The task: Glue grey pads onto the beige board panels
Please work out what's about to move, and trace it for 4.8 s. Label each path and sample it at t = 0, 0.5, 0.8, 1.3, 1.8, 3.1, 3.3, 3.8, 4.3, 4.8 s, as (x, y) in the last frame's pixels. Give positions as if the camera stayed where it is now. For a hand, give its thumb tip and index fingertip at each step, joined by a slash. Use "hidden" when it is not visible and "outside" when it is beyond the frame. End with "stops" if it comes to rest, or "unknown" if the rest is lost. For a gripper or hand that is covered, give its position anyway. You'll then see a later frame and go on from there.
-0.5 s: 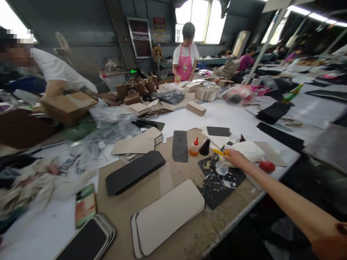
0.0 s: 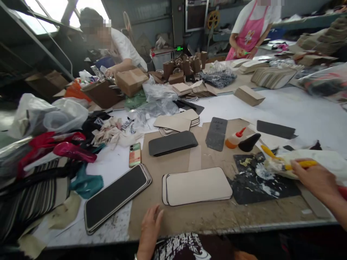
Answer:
yellow glue brush: (297, 165) (233, 184) (176, 185) (226, 180) (199, 192) (178, 189) (215, 178) (203, 200) (203, 188) (167, 191)
left hand: (162, 210)/(160, 207) (169, 206)/(172, 198) (167, 205)/(171, 199) (168, 204)/(171, 198) (167, 204)/(170, 199) (165, 204)/(168, 200) stops
right hand: (289, 160)/(290, 167) (234, 182)/(233, 179) (177, 183)/(179, 184) (223, 177)/(224, 178) (200, 191)/(199, 192) (181, 188)/(180, 188) (213, 178)/(214, 179) (206, 200)/(203, 196) (199, 190)/(197, 186) (167, 194)/(163, 192)

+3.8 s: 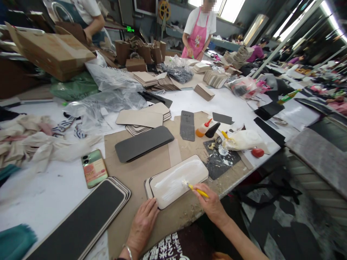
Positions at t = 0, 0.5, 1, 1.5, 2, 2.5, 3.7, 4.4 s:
yellow glue brush: (195, 189) (194, 179) (160, 197) (183, 144) (175, 138) (173, 136) (214, 162) (227, 198)
grey pad: (144, 144) (144, 144) (144, 144) (144, 144) (146, 141) (144, 140) (181, 193) (183, 219)
left hand: (156, 211)/(159, 204) (155, 210)/(159, 204) (155, 209)/(159, 203) (145, 184)/(146, 178) (134, 156)/(134, 151) (129, 150)/(131, 151) (117, 227)/(114, 196) (142, 215)/(139, 222)
right hand: (198, 189)/(195, 186) (192, 182)/(188, 179) (161, 200)/(156, 200) (178, 144)/(178, 148) (166, 140)/(165, 141) (165, 138)/(165, 140) (194, 162)/(192, 156) (210, 188)/(214, 191)

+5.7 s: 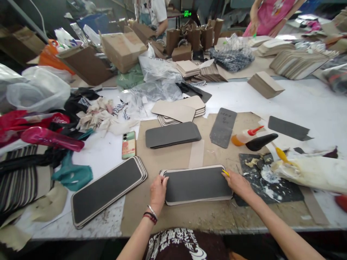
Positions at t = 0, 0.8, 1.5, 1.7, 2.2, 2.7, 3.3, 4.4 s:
yellow glue brush: (229, 176) (235, 189) (225, 183) (225, 183) (225, 181) (226, 182) (227, 187) (229, 193)
beige board panel: (197, 185) (197, 185) (186, 191) (185, 190) (185, 190) (188, 188) stops
grey pad: (197, 185) (192, 185) (186, 188) (185, 188) (184, 188) (188, 187) (186, 188) (189, 188)
left hand: (166, 178)/(166, 183) (164, 189)/(164, 187) (156, 187)/(154, 188) (157, 188)/(155, 188) (158, 188)/(155, 187) (156, 186)/(157, 189) stops
right hand: (224, 174)/(225, 177) (227, 181)/(226, 181) (217, 181)/(220, 181) (216, 181)/(219, 180) (216, 180)/(218, 178) (220, 181)/(222, 181) (216, 182)/(220, 189) (217, 183)/(222, 191)

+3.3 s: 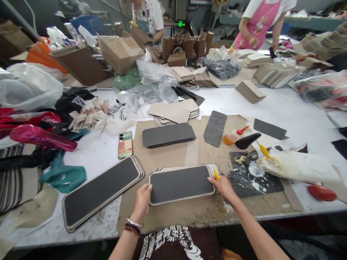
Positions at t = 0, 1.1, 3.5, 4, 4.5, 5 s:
yellow glue brush: (220, 182) (221, 187) (270, 155) (260, 165) (247, 176) (187, 178)
beige board panel: (182, 185) (183, 185) (98, 192) stops
grey pad: (182, 185) (184, 185) (98, 192) stops
right hand: (209, 178)/(213, 183) (210, 179)/(215, 185) (274, 162)/(271, 161) unknown

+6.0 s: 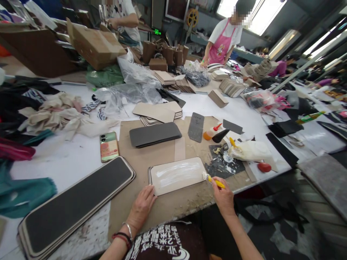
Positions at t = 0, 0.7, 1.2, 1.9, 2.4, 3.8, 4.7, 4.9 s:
yellow glue brush: (214, 181) (177, 181) (212, 170) (191, 146) (167, 138) (187, 135) (219, 189) (212, 178)
grey pad: (155, 134) (155, 134) (155, 134) (155, 134) (159, 132) (171, 130) (180, 177) (182, 183)
left hand: (156, 196)/(157, 189) (154, 197)/(157, 192) (155, 198)/(158, 193) (151, 175)/(152, 170) (133, 143)/(135, 143) (146, 125)/(155, 129) (159, 174)/(157, 170) (160, 184)/(156, 190)
right hand: (213, 181)/(212, 180) (177, 181)/(175, 181) (210, 170)/(208, 169) (185, 145)/(183, 149) (159, 141)/(157, 139) (178, 135)/(174, 136) (208, 173)/(208, 179) (207, 173)/(206, 176)

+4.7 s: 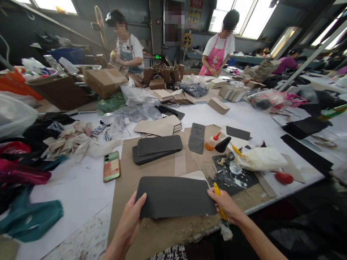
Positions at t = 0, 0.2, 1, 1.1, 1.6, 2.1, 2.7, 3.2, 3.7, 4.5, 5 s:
yellow glue brush: (222, 209) (215, 195) (208, 181) (207, 181) (210, 180) (209, 182) (210, 187) (212, 191) (188, 181) (163, 180) (169, 189)
beige board panel: (192, 177) (192, 177) (192, 177) (192, 177) (192, 177) (179, 193) (176, 195) (176, 194) (149, 199) (82, 235) (82, 235)
grey pad: (175, 196) (180, 202) (182, 191) (180, 192) (181, 192) (180, 193) (177, 196) (177, 195) (150, 198) (82, 235) (82, 235)
left hand: (150, 194)/(150, 189) (154, 205)/(152, 211) (154, 197)/(154, 205) (154, 197)/(154, 205) (155, 198)/(154, 204) (149, 202)/(149, 203) (147, 201)/(147, 204) (149, 201)/(147, 203) (112, 218)/(112, 217) (116, 228)/(116, 216) (149, 218)/(151, 211)
right hand: (207, 190)/(209, 196) (209, 189)/(209, 193) (205, 180)/(206, 182) (205, 180)/(206, 182) (205, 180)/(207, 181) (204, 181)/(206, 184) (201, 182)/(203, 186) (201, 184)/(204, 186) (177, 179)/(181, 180) (158, 166)/(162, 176) (168, 185)/(172, 185)

